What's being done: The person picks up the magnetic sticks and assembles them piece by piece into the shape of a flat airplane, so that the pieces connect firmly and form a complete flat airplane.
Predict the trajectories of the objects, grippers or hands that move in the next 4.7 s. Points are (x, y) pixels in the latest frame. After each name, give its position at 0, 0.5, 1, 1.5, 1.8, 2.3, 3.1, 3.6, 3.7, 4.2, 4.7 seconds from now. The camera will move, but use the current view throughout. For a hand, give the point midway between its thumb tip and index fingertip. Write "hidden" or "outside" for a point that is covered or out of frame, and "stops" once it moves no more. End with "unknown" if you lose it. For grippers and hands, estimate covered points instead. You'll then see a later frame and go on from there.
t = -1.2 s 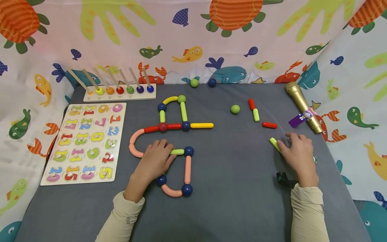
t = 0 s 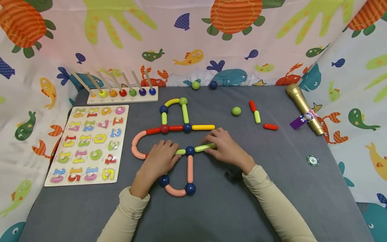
long lime-green magnetic stick: (205, 147) (208, 147) (208, 147) (210, 143) (209, 140) stops
green magnetic ball: (236, 111) (234, 114) (219, 128) (219, 129) (219, 130) (218, 134) stops
short red magnetic stick: (253, 106) (253, 106) (253, 106) (253, 106) (253, 106) (253, 106) (251, 103) (225, 126) stops
short lime-green magnetic stick: (257, 117) (257, 117) (257, 117) (257, 117) (257, 117) (257, 117) (257, 117) (257, 117) (257, 117) (257, 117) (242, 127)
left hand: (181, 153) (200, 139) (208, 137) (209, 143) stops
right hand: (206, 144) (231, 116) (219, 128) (219, 129) (219, 129) (219, 131) (253, 106) (227, 121) (227, 124) (236, 117) (241, 124)

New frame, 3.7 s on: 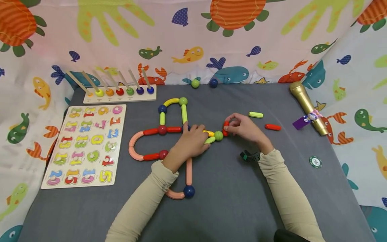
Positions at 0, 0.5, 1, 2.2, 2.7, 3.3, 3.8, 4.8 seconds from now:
short lime-green magnetic stick: (256, 115) (256, 115) (242, 128) (229, 136) stops
green magnetic ball: (195, 83) (195, 83) (195, 83) (195, 83) (198, 90) (233, 113) (233, 120) (233, 120)
dark blue magnetic ball: (213, 83) (213, 83) (213, 83) (213, 83) (213, 83) (213, 83) (213, 83) (238, 97)
right hand: (227, 124) (237, 117) (242, 124) (208, 86) (198, 91) (232, 111) (229, 107) (236, 97)

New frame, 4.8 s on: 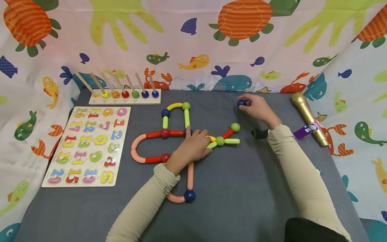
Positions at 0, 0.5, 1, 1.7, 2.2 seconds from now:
dark blue magnetic ball: (241, 104) (253, 133) (244, 145) stops
short red magnetic stick: hidden hidden hidden (253, 128) (241, 136)
right hand: (239, 104) (251, 132) (252, 135) (253, 130) (241, 137)

